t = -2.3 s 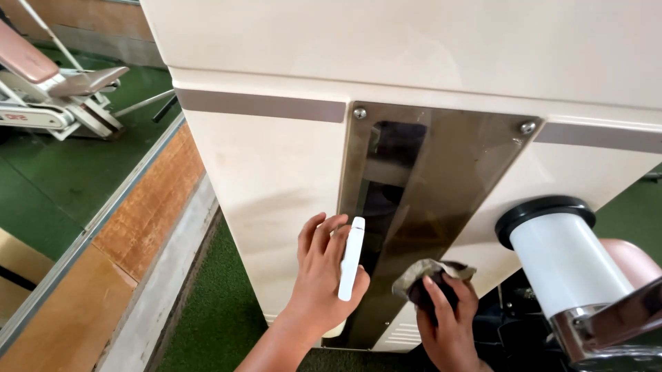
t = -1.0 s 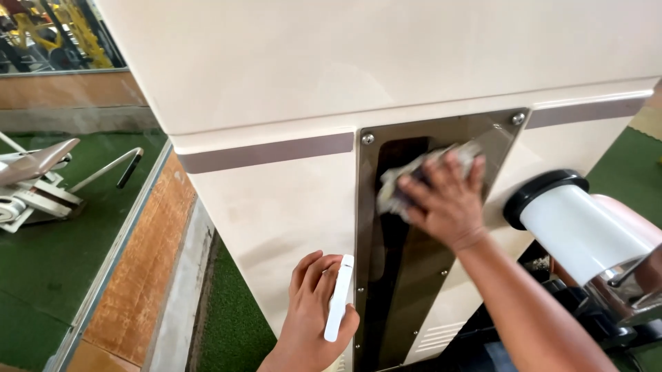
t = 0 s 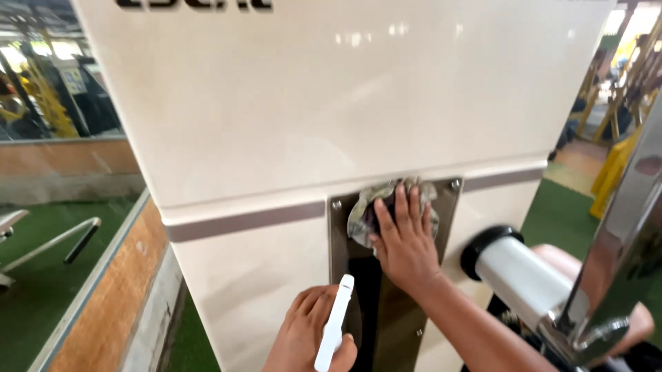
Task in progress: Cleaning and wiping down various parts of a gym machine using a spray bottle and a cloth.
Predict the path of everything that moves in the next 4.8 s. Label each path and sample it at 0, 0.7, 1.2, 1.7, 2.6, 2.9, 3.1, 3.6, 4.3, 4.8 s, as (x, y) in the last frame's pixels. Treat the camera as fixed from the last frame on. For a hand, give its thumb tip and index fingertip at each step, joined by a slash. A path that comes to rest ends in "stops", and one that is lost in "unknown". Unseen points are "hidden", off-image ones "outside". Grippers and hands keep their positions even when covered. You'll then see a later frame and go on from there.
spray bottle with white nozzle: (332, 329) (301, 300) (245, 370) outside outside outside outside outside outside outside
grey and dark purple cloth: (391, 212) (328, 111) (232, 10) outside (350, 357) (421, 232) (435, 216) (415, 363) outside (448, 369)
left hand: (345, 339)/(337, 293) (326, 306)/(304, 248) outside/(237, 313) outside outside outside outside outside outside outside
right hand: (373, 230)/(382, 196) (311, 165)/(289, 108) (171, 61)/outside outside outside (407, 264)/(396, 247) (414, 245)/(424, 219) outside/(411, 361) outside outside/(452, 362)

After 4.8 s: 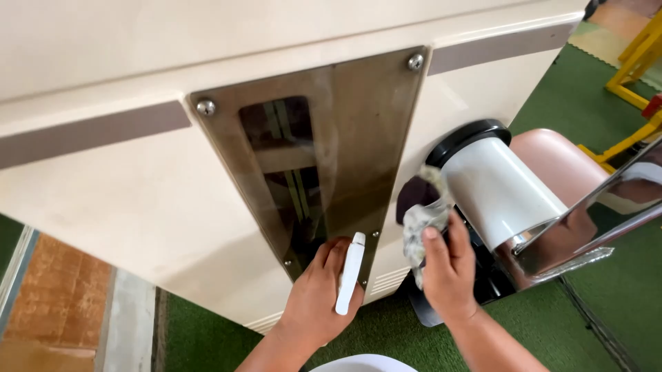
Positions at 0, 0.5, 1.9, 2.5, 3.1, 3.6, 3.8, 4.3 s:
spray bottle with white nozzle: (349, 278) (357, 277) (331, 280) (301, 306) outside outside outside outside
grey and dark purple cloth: (422, 217) (522, 65) (410, 197) (353, 237) (284, 228) (316, 314) (327, 288) (265, 288)
left hand: (355, 284)/(348, 242) (363, 285)/(362, 241) (336, 285)/(331, 246) (312, 312)/(295, 267) outside/(248, 341) outside outside outside
right hand: (429, 231)/(427, 211) (471, 96)/(529, 66) (390, 215)/(417, 190) (342, 264)/(329, 251) (279, 264)/(253, 244) (334, 330)/(304, 326) (334, 308)/(310, 298) (255, 329)/(228, 303)

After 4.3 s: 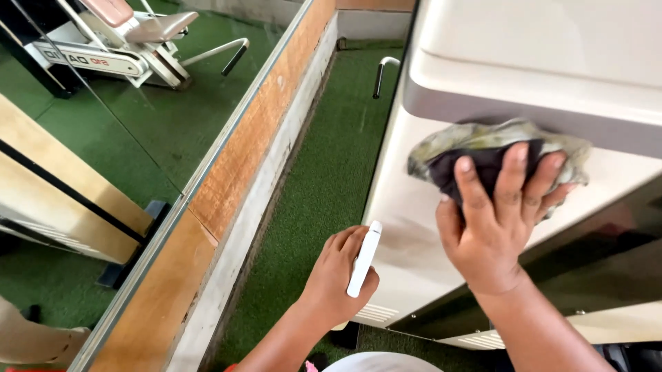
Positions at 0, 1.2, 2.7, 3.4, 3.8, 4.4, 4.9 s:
spray bottle with white nozzle: (362, 263) (341, 288) (282, 249) (279, 237) (296, 240) (335, 241) (330, 195)
grey and dark purple cloth: (494, 163) (373, 274) (315, 237) (324, 241) (345, 246) (382, 248) (384, 231)
left hand: (369, 272)/(365, 229) (340, 299)/(345, 260) (277, 267)/(296, 229) (271, 249)/(306, 221) (292, 252)/(321, 224) (332, 248)/(359, 229) (324, 197)/(355, 192)
right hand: (452, 195)/(460, 157) (382, 263)/(372, 254) (326, 234)/(319, 225) (335, 243)/(340, 234) (361, 249)/(365, 241) (375, 273)/(389, 258) (378, 245)/(395, 241)

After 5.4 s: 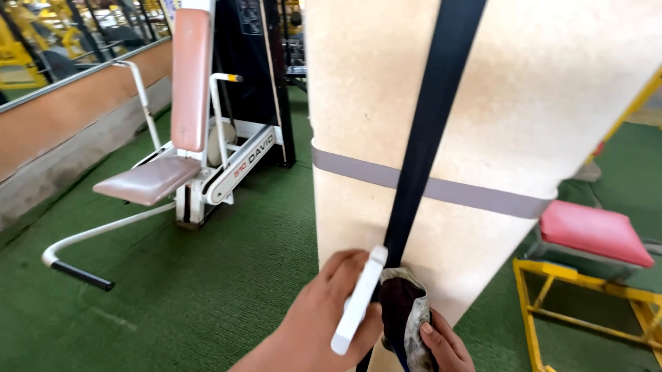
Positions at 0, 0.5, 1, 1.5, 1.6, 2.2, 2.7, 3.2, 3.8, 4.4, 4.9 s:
spray bottle with white nozzle: (358, 304) (387, 225) (386, 216) (375, 249) (372, 248) (356, 282) (348, 299) (373, 310) (425, 331) (446, 337) (424, 332)
grey and dark purple cloth: (404, 315) (513, 300) (478, 163) (479, 131) (462, 191) outside (462, 264) (532, 187) (514, 341) (601, 308) (536, 214)
left hand: (372, 313)/(367, 261) (402, 240)/(401, 179) (403, 235)/(408, 176) (398, 264)/(400, 210) (391, 262)/(392, 203) (374, 284)/(375, 232) (360, 301)/(365, 245) (389, 321)/(385, 267) (434, 344)/(433, 289) (453, 352)/(449, 303) (429, 345)/(431, 294)
right hand: (428, 323)/(414, 301) (514, 315)/(528, 275) (450, 214)/(422, 178) (435, 188)/(420, 135) (440, 242)/(416, 201) (421, 73)/outside (484, 285)/(432, 272) (490, 229)/(485, 188) outside/(488, 353) (577, 329)/(567, 313) (480, 245)/(480, 209)

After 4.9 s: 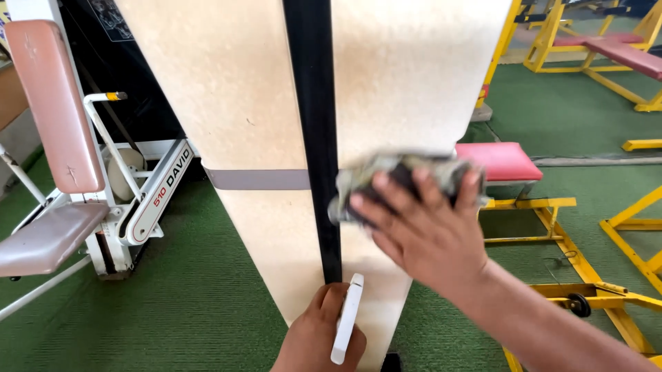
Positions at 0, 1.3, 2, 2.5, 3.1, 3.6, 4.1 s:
spray bottle with white nozzle: (346, 322) (274, 331) (243, 347) (237, 357) (287, 362) (310, 351) (325, 340)
grey and dark purple cloth: (403, 186) (329, 178) (303, 236) (298, 282) (406, 225) (379, 277) (382, 320)
left hand: (352, 334)/(347, 283) (287, 330)/(270, 293) (257, 347)/(240, 307) (253, 353)/(237, 313) (296, 366)/(293, 319) (319, 356)/(314, 312) (333, 344)/(327, 305)
right hand: (367, 227)/(352, 195) (300, 217)/(281, 180) (306, 261)/(261, 245) (305, 299)/(266, 288) (388, 258)/(374, 238) (379, 295)/(347, 285) (379, 342)/(355, 335)

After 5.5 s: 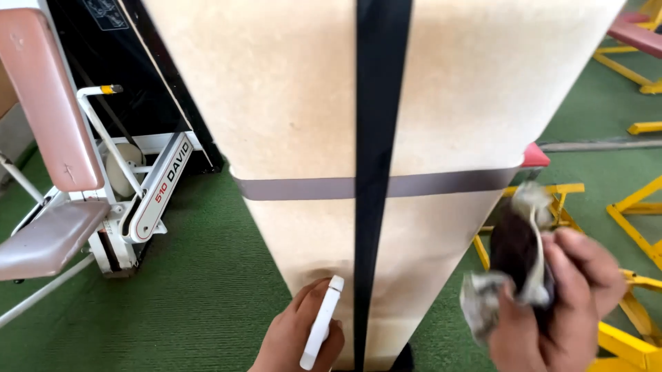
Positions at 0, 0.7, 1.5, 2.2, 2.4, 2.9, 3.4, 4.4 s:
spray bottle with white nozzle: (321, 324) (260, 313) (213, 316) (218, 320) (226, 318) (223, 315) (232, 314) (230, 312)
grey and dark purple cloth: (512, 260) (391, 302) (325, 250) (311, 298) (310, 267) (308, 284) (341, 254) (316, 287)
left hand: (335, 325)/(331, 283) (274, 316)/(284, 272) (229, 320)/(238, 280) (229, 325)/(241, 281) (236, 324)/(246, 283) (234, 320)/(242, 282) (239, 321)/(252, 283) (243, 319)/(254, 281)
right hand: (511, 276)/(545, 249) (387, 306)/(400, 285) (322, 261)/(316, 238) (302, 315)/(290, 300) (301, 282)/(290, 271) (286, 293)/(283, 283) (339, 265)/(329, 253) (314, 302)/(301, 286)

